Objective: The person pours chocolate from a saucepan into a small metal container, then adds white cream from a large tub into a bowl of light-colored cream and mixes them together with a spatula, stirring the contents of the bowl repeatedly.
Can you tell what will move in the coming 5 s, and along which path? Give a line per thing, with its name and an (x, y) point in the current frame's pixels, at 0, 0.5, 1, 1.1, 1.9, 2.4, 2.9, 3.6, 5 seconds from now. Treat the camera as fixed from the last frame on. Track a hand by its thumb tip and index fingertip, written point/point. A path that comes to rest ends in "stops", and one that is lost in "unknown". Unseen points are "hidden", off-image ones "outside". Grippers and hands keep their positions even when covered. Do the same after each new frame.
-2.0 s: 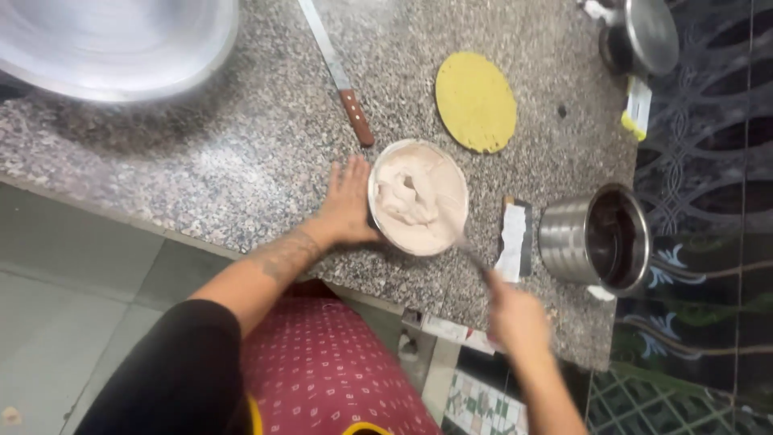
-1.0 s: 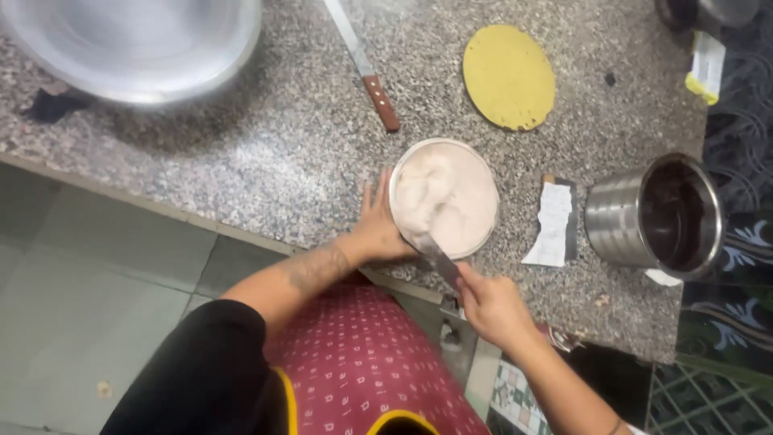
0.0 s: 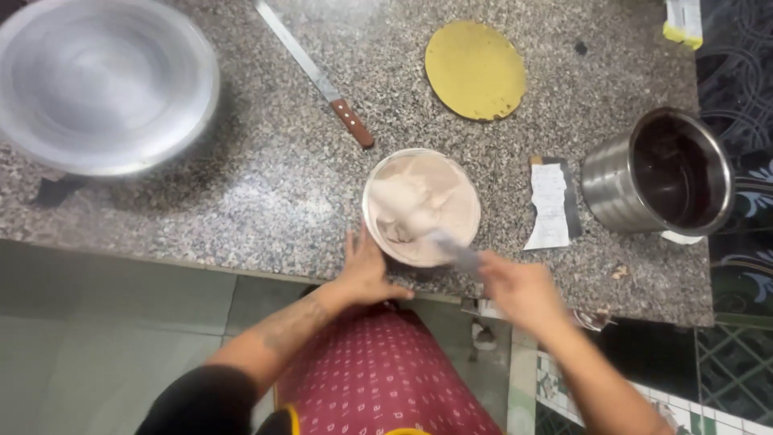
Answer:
bowl of light-colored cream: (422, 208) (415, 197) (411, 209) (413, 198) (406, 200) (417, 189) stops
metal icing spatula with dark handle: (444, 244) (415, 254) (467, 232) (427, 254) (452, 228) (430, 233) (500, 290) (517, 304) (432, 232)
left hand: (410, 290)/(381, 215) (409, 275)/(384, 212) (393, 273)/(344, 205) (402, 268)/(371, 206) (390, 279)/(351, 206) (415, 254)/(398, 202) (432, 235)/(382, 188) (428, 231)/(385, 187) (435, 272)/(389, 205)
right hand: (485, 270)/(477, 255) (463, 278)/(454, 262) (499, 264)/(492, 253) (468, 281)/(460, 266) (485, 259)/(478, 244) (473, 263)/(468, 247) (551, 338)/(513, 304) (557, 345)/(550, 327) (486, 251)/(476, 239)

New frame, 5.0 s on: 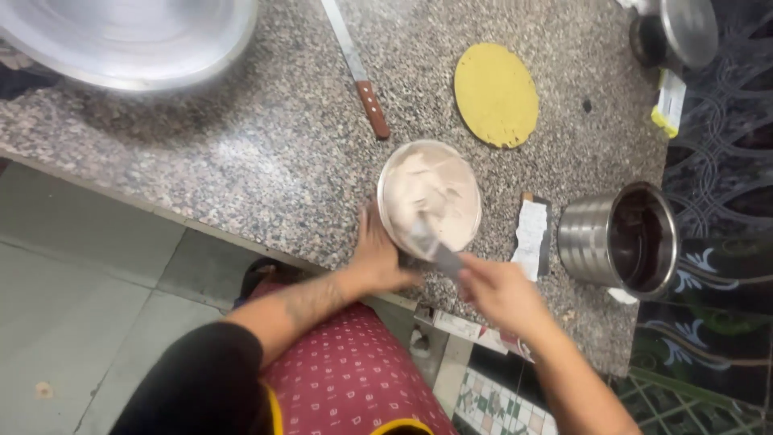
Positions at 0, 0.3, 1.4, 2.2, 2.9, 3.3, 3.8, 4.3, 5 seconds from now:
bowl of light-colored cream: (429, 199) (419, 198) (426, 199) (431, 192) (432, 194) (434, 192) (436, 194) (424, 184) (425, 179)
metal icing spatula with dark handle: (431, 243) (421, 246) (457, 234) (449, 237) (443, 282) (516, 285) (488, 242) (468, 248) (455, 265)
left hand: (420, 282)/(391, 205) (410, 268)/(401, 199) (395, 283)/(375, 195) (434, 244)/(385, 182) (436, 245)/(387, 184) (433, 244)/(391, 188) (412, 241)/(382, 188) (406, 237)/(374, 179) (396, 234)/(372, 179)
right hand: (480, 275)/(471, 261) (468, 278)/(457, 260) (489, 280)/(481, 261) (468, 296)/(461, 267) (455, 312)/(449, 307) (549, 343)/(546, 319) (512, 286)/(505, 266) (458, 305)/(465, 282) (455, 313)/(458, 294)

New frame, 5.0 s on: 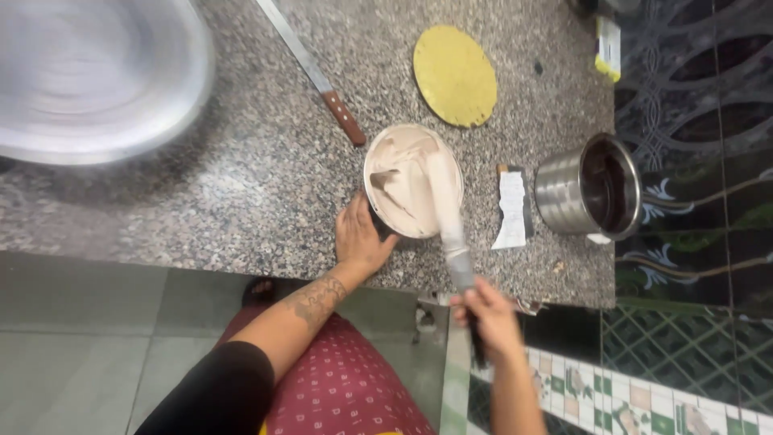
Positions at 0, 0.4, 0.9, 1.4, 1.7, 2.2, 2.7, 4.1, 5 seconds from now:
bowl of light-colored cream: (412, 181) (417, 189) (416, 190) (414, 186) (414, 187) (417, 191) (415, 191) (417, 193) (425, 196)
metal icing spatula with dark handle: (457, 254) (478, 317) (448, 253) (421, 259) (441, 270) (445, 265) (431, 258) (435, 249) (477, 314)
left hand: (396, 238)/(362, 193) (391, 236)/(362, 190) (386, 235)/(365, 196) (384, 234)/(364, 195) (378, 228)/(361, 193) (382, 234)/(365, 198) (382, 233)/(366, 198) (379, 232)/(364, 200) (324, 272)/(313, 237)
right hand: (468, 298)/(466, 279) (503, 362)/(502, 341) (492, 294)/(487, 275) (429, 294)/(428, 274) (476, 330)/(460, 297) (494, 307)/(487, 285) (449, 297)/(447, 276) (455, 315)/(454, 287) (508, 368)/(504, 350)

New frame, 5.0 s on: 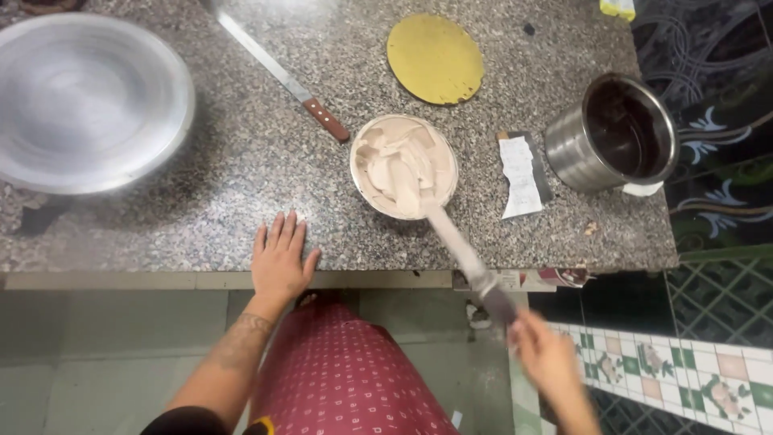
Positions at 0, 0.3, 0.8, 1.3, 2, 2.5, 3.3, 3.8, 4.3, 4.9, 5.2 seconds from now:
bowl of light-colored cream: (403, 167) (403, 167) (403, 167) (403, 167) (403, 167) (403, 167) (403, 167) (403, 170) (425, 181) (438, 175) (428, 175)
metal icing spatula with dark handle: (477, 275) (436, 257) (433, 266) (409, 281) (488, 290) (475, 230) (593, 208) (478, 256) (432, 274) (463, 244) (499, 239)
left hand: (319, 253)/(304, 221) (315, 248)/(299, 221) (318, 248)/(302, 220) (318, 251)/(304, 223) (319, 246)/(303, 220) (316, 244)/(301, 220) (316, 242)/(302, 219) (342, 167)/(372, 192) (394, 220)/(436, 233) (402, 213)/(442, 227) (366, 181)/(406, 204)
right hand: (515, 326)/(511, 309) (487, 285)/(479, 267) (447, 326)/(446, 294) (436, 324)/(429, 305) (505, 335)/(503, 319) (529, 289)/(516, 267) (521, 289)/(520, 288) (490, 303)/(491, 281) (465, 329)/(461, 301) (499, 295)/(496, 264) (536, 268)/(525, 248)

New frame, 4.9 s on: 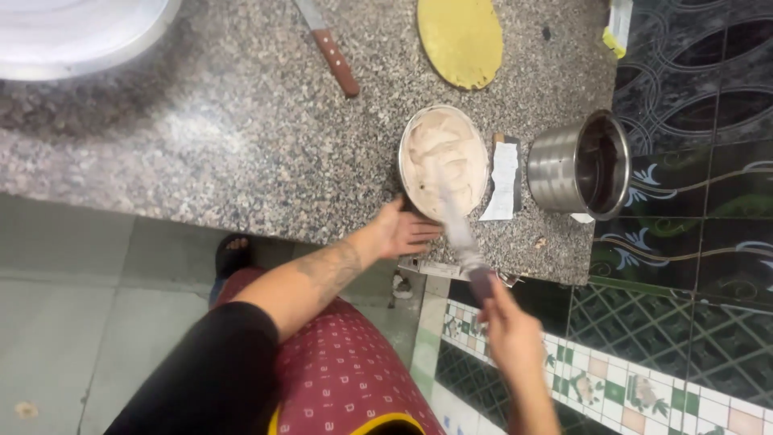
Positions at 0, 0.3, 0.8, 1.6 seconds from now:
bowl of light-colored cream: (443, 164) (439, 165) (418, 159) (418, 163)
metal icing spatula with dark handle: (465, 248) (493, 246) (439, 225) (404, 269)
left hand: (397, 194)/(433, 217) (371, 153)/(404, 187) (356, 174)/(397, 195) (379, 195)/(418, 213)
right hand: (492, 305)/(493, 274) (522, 282)/(516, 260) (452, 285)/(455, 261) (422, 323)/(423, 292)

